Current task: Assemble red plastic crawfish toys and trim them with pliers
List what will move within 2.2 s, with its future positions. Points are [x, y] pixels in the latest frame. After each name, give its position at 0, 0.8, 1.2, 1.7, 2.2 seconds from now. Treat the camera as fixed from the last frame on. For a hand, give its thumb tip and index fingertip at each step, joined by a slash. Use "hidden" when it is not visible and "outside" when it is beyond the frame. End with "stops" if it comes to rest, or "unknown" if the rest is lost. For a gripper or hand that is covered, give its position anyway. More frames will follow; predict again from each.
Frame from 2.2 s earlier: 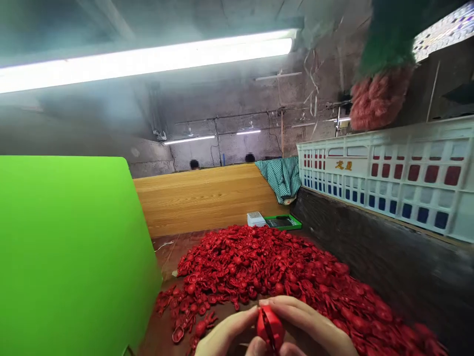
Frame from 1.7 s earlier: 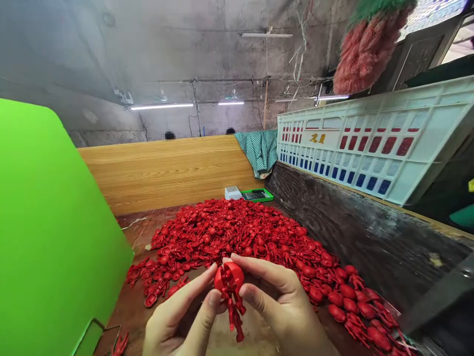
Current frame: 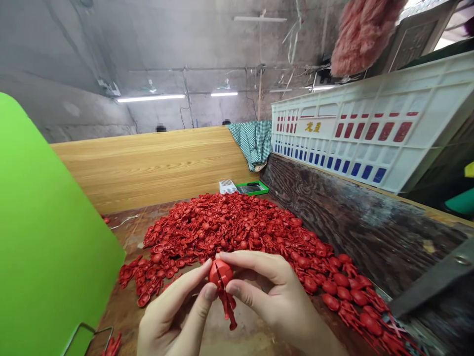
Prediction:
red plastic toy figure: [223, 286] [222, 288] [221, 294] [217, 297] [216, 292]
left hand: [215, 286]/[211, 264] [215, 284]/[213, 263] [216, 297]/[214, 271] [223, 306]/[213, 278] [220, 302]/[212, 283]
right hand: [223, 287]/[217, 259] [221, 290]/[214, 262] [225, 306]/[216, 269] [224, 314]/[217, 285] [220, 317]/[212, 282]

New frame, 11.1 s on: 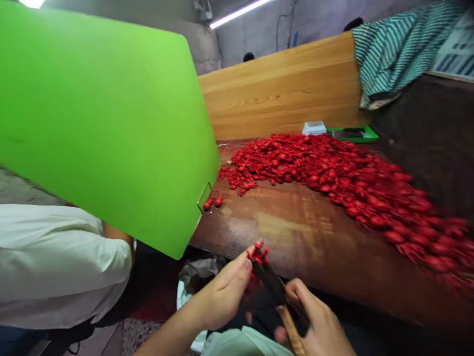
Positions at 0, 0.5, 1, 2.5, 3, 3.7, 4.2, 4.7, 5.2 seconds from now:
red plastic toy figure: [257, 262] [256, 269] [277, 298] [286, 298] [283, 298] [300, 307] [270, 278] [258, 265] [267, 273]
pliers with tan handles: [281, 302] [279, 311] [304, 322] [326, 330] [320, 333] [333, 341] [336, 324] [367, 299] [348, 254]
left hand: [254, 262]/[265, 246] [267, 284]/[279, 270] [313, 326]/[321, 288] [330, 334]/[322, 285] [329, 333]/[317, 293] [349, 350]/[327, 295] [292, 291]/[297, 269] [268, 254]/[267, 267] [289, 265]/[282, 277]
right hand: [268, 322]/[282, 312] [286, 335]/[278, 302] [279, 324]/[301, 275] [330, 349]/[323, 293] [322, 352]/[317, 319] [320, 353]/[315, 323] [326, 335]/[323, 314] [364, 313]/[365, 328] [343, 260]/[359, 264]

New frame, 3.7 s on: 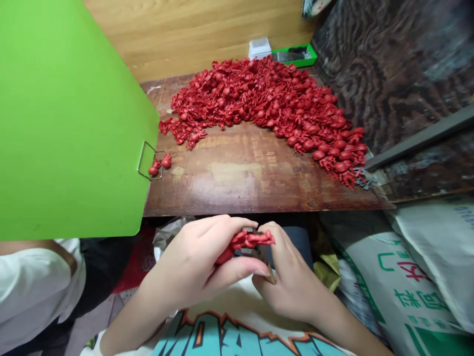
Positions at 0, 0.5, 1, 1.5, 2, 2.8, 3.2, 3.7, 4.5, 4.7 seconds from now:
red plastic toy figure: [240, 243] [215, 228] [202, 222] [217, 223] [246, 222] [171, 250] [166, 184] [164, 173] stops
pliers with tan handles: [264, 257] [269, 241] [293, 212] [278, 184] [257, 161] [266, 174] [262, 174] [257, 176] [258, 170] [266, 168]
left hand: [266, 272]/[254, 229] [226, 238]/[229, 215] [200, 211]/[204, 223] [225, 213]/[225, 224] [262, 215]/[251, 226] [163, 246]/[175, 244] [167, 183]/[164, 183] [167, 180]/[163, 183] [208, 123]/[207, 121] [216, 119]/[221, 124]
right hand: [257, 267]/[252, 249] [262, 251]/[260, 237] [288, 223]/[290, 231] [277, 189]/[287, 188] [259, 164]/[267, 161] [267, 183]/[273, 174] [265, 183]/[269, 174] [264, 179]/[267, 171] [261, 173]/[261, 164] [265, 170]/[268, 162]

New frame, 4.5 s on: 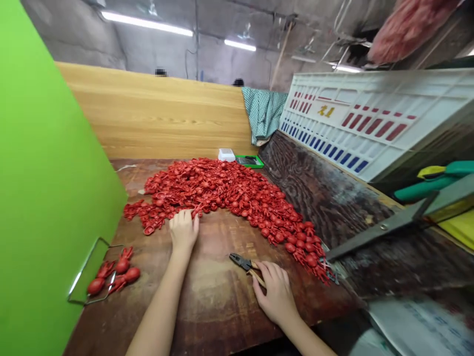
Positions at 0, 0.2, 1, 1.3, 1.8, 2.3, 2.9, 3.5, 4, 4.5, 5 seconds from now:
pliers with tan handles: [250, 268] [258, 264] [265, 239] stops
red plastic toy half: hidden hidden hidden hidden [240, 205] [216, 211] [208, 214] stops
red plastic toy half: [190, 215] [184, 223] stops
left hand: [198, 216]/[196, 213] [207, 213]/[208, 214] [209, 213]/[211, 220] [202, 211]/[210, 217] [204, 211]/[209, 210] [199, 209]/[205, 209] [203, 212]/[202, 207] stops
right hand: [257, 277]/[255, 265] [260, 273]/[261, 261] [240, 210]/[240, 208] [238, 199]/[239, 197] [233, 200]/[235, 198] [217, 206]/[215, 206] [206, 217]/[205, 211] [210, 212]/[209, 208] stops

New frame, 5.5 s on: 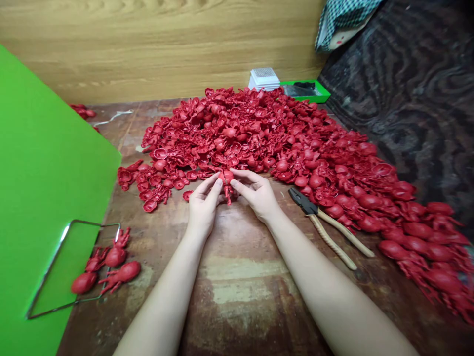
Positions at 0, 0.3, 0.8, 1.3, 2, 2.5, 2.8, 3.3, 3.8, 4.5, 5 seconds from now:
red plastic toy half: [224, 184] [226, 184] [226, 184] [229, 185] [234, 182] [234, 183] [234, 183] [234, 182] [247, 195] [253, 198] [253, 202]
red plastic toy half: [229, 183] [230, 183] [230, 183] [233, 184] [238, 180] [238, 180] [237, 180] [237, 180] [251, 192] [257, 194] [256, 197]
left hand: [223, 181]/[221, 173] [225, 182]/[221, 171] [225, 182]/[222, 172] [228, 185]/[224, 174] [233, 187]/[231, 179] [234, 189]/[232, 180] [234, 190]/[233, 181] [234, 189]/[231, 184] [251, 201]/[247, 189] [251, 205]/[253, 200] [255, 208]/[256, 203]
right hand: [230, 184]/[228, 172] [230, 183]/[229, 172] [231, 184]/[229, 174] [233, 184]/[232, 175] [227, 186]/[228, 173] [231, 183]/[228, 176] [232, 183]/[229, 178] [233, 180]/[226, 177] [268, 168]/[239, 186] [282, 164]/[248, 188] [278, 162]/[257, 194]

